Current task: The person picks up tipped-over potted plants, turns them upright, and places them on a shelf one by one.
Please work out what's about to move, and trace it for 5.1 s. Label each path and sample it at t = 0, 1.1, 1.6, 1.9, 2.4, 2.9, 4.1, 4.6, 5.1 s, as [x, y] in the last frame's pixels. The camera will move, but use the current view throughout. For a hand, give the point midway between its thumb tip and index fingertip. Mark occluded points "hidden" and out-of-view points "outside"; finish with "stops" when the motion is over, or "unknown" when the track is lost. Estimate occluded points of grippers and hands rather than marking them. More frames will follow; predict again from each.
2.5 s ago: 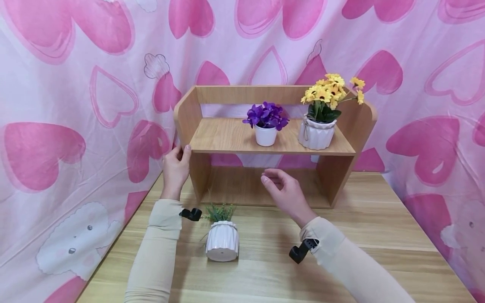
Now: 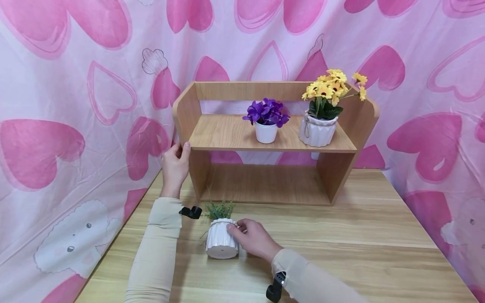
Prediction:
white ribbed pot with green sprigs and orange buds: [222, 235] [222, 235] [225, 233] [227, 230] [229, 229] [232, 229] [236, 231] stops
right hand: [231, 228] [229, 229] [232, 228] [233, 226] [235, 225] [237, 227] [242, 232] stops

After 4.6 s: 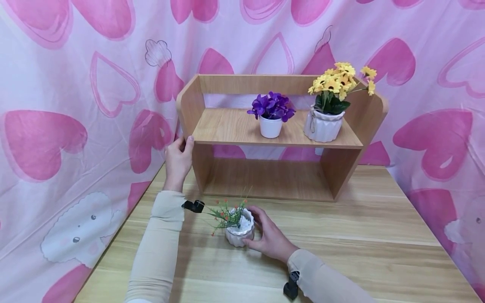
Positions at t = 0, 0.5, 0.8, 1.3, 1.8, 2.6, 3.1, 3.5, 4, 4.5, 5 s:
white ribbed pot with green sprigs and orange buds: [239, 226] [238, 226] [239, 226] [240, 226] [240, 226] [248, 217] [247, 204] [242, 192] [235, 175] [229, 160] [228, 144]
right hand: [245, 226] [245, 225] [243, 223] [240, 225] [240, 226] [249, 216] [249, 202] [243, 190] [236, 171] [228, 157] [228, 139]

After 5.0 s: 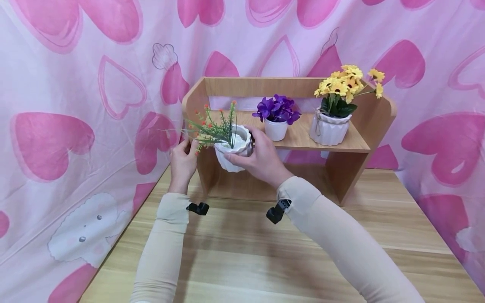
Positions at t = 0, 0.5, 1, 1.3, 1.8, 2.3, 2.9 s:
white ribbed pot with green sprigs and orange buds: [233, 146] [232, 134] [231, 130] [232, 126] [232, 121] [232, 117] [232, 117]
right hand: [233, 141] [232, 129] [233, 123] [234, 120] [235, 115] [235, 111] [238, 113]

